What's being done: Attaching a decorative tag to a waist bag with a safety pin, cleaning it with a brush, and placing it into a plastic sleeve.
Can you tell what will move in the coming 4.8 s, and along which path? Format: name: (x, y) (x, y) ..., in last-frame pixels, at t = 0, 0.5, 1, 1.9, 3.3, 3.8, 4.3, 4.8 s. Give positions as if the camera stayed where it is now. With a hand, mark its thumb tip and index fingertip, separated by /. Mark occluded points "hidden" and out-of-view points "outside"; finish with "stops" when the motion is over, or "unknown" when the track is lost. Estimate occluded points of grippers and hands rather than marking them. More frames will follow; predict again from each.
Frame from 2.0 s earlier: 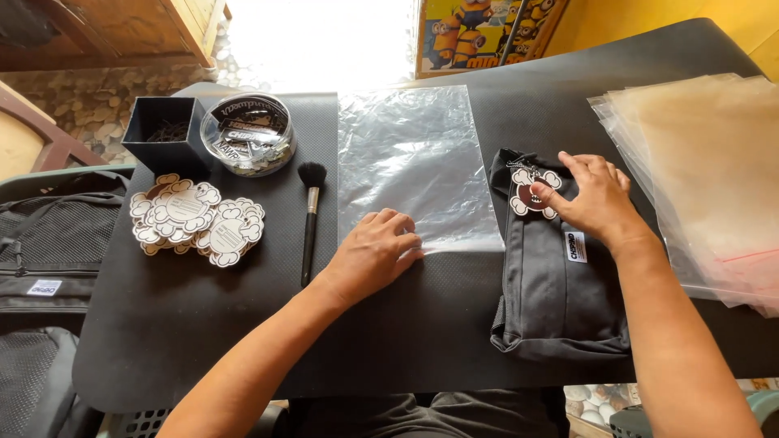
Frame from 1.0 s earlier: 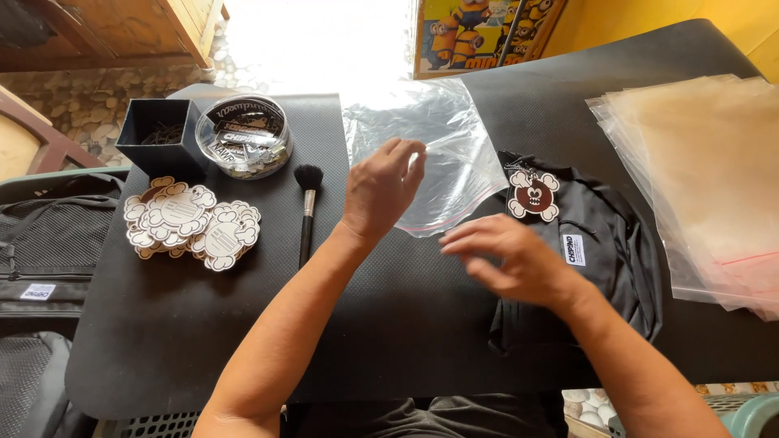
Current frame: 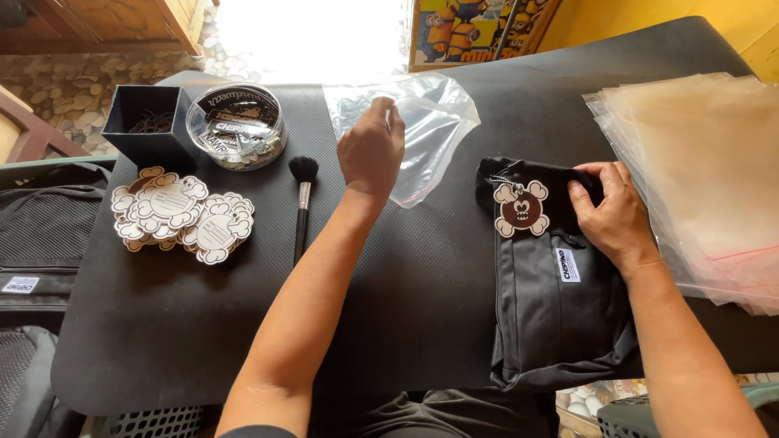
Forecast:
black waist bag with skull tag: (562, 270) (549, 289) (493, 277) (478, 272) (438, 207) (438, 208) (438, 217) (437, 196)
clear plastic zip sleeve: (404, 134) (437, 139) (426, 136) (422, 139) (430, 146) (433, 150) (436, 152) (430, 146)
left hand: (396, 112)/(394, 112) (462, 163)/(459, 156) (469, 186)/(470, 177) (434, 196)/(443, 203) (460, 306)/(467, 261) (479, 300)/(473, 247) (364, 237)/(370, 223) (360, 231)/(372, 225)
right hand: (574, 187)/(579, 174) (552, 193)/(556, 176) (505, 183)/(531, 171) (519, 374)/(501, 327) (515, 183)/(511, 178) (514, 207)/(520, 194) (478, 263)/(505, 216) (466, 268)/(449, 234)

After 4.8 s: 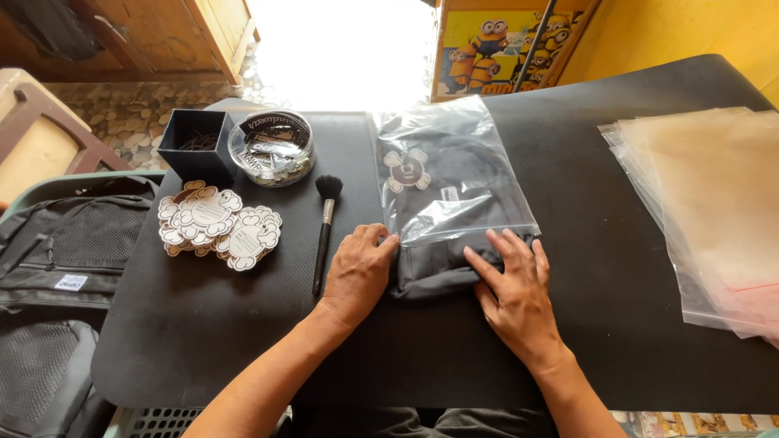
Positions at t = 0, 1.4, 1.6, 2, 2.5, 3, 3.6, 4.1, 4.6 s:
black waist bag with skull tag: (455, 217) (438, 240) (435, 240) (447, 251) (439, 242) (438, 244) (448, 222) (444, 208) (439, 209)
clear plastic zip sleeve: (450, 170) (421, 189) (419, 191) (441, 199) (433, 194) (435, 193) (444, 199) (441, 199) (438, 200)
left hand: (381, 248)/(393, 243) (382, 292)/(381, 271) (382, 291)/(382, 276) (378, 286)/(380, 275) (385, 290)/(381, 276) (423, 343)/(412, 273) (415, 292)/(413, 278) (418, 273)/(414, 237) (371, 279)/(365, 257)
right hand: (482, 288)/(466, 254) (473, 323)/(478, 291) (461, 323)/(457, 307) (455, 335)/(445, 324) (528, 271)/(544, 249) (520, 260)/(523, 261) (508, 275)/(521, 253) (500, 280)/(511, 260) (448, 302)/(452, 284)

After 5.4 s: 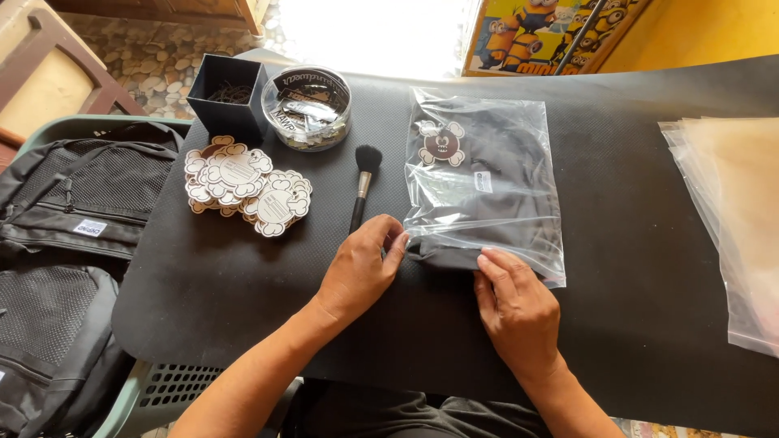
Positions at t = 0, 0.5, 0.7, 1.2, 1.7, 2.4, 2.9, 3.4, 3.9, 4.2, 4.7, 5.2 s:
black waist bag with skull tag: (482, 192) (484, 179) (483, 179) (483, 178) (492, 183) (487, 189) (485, 194) (481, 190) (489, 194) (491, 185) (503, 177) (499, 173)
clear plastic zip sleeve: (482, 183) (485, 177) (487, 179) (483, 181) (492, 191) (489, 196) (483, 193) (481, 190) (491, 202) (496, 188) (504, 182) (492, 178)
left hand: (405, 239)/(400, 244) (416, 247)/(417, 245) (413, 257)/(412, 255) (427, 258)/(436, 238) (423, 258)/(427, 267) (517, 290)/(529, 237) (514, 296)/(528, 240) (514, 299)/(527, 242) (470, 245)/(451, 204) (456, 251)/(432, 208) (479, 203)/(465, 184) (479, 193)/(466, 179)
right hand: (479, 270)/(478, 259) (474, 251)/(478, 248) (473, 257)/(476, 255) (481, 272)/(499, 251) (516, 273)/(506, 265) (484, 150)/(484, 115) (423, 145)/(424, 111) (464, 117)/(475, 83) (556, 185)/(562, 168) (557, 174)/(569, 149) (580, 161)/(580, 153) (494, 128)/(493, 123)

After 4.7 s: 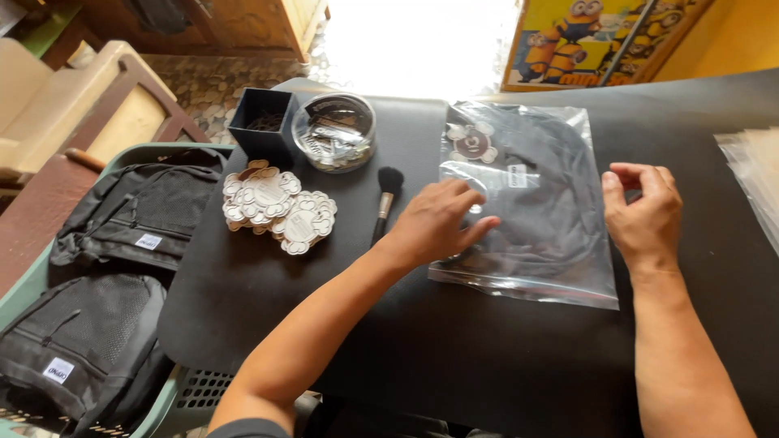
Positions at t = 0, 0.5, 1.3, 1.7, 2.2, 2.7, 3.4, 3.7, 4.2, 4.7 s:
black waist bag with skull tag: (526, 195) (525, 191) (540, 184) (539, 184) (530, 183) (511, 189) (522, 197) stops
clear plastic zip sleeve: (523, 201) (513, 196) (525, 188) (526, 189) (515, 185) (503, 190) (534, 200) (528, 202) (521, 204) (517, 204)
black rectangular logo sticker: hidden hidden hidden hidden (331, 85) (578, 232) (538, 272) (533, 247) (525, 214) (523, 215)
left hand: (496, 223)/(482, 202) (500, 212)/(486, 197) (471, 199)/(455, 199) (471, 207)/(453, 205) (495, 219)/(473, 213) (502, 281)/(490, 237) (533, 231)/(518, 231) (532, 245)/(515, 246) (437, 281)/(440, 268) (439, 270)/(430, 283)
right hand: (612, 177)/(613, 170) (512, 145)/(512, 140) (356, 134)/(352, 124) (355, 133)/(346, 115) (357, 104)/(353, 87) (597, 255)/(596, 245) (537, 299)/(534, 275) (518, 250)/(532, 225) (614, 319)/(626, 276) (618, 290)/(625, 278)

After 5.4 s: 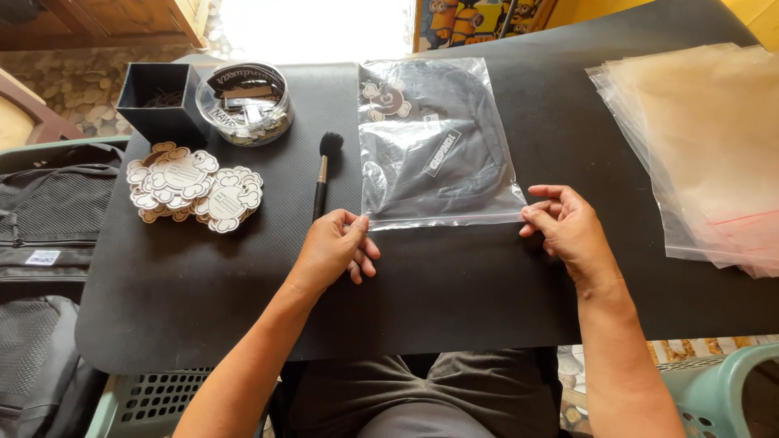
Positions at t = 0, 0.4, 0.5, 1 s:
left hand: (366, 216)/(367, 229) (369, 225)/(369, 237) (367, 226)/(367, 239) (380, 236)/(385, 228)
right hand: (526, 210)/(532, 192) (530, 218)/(535, 202) (529, 219)/(532, 208) (537, 225)/(530, 215)

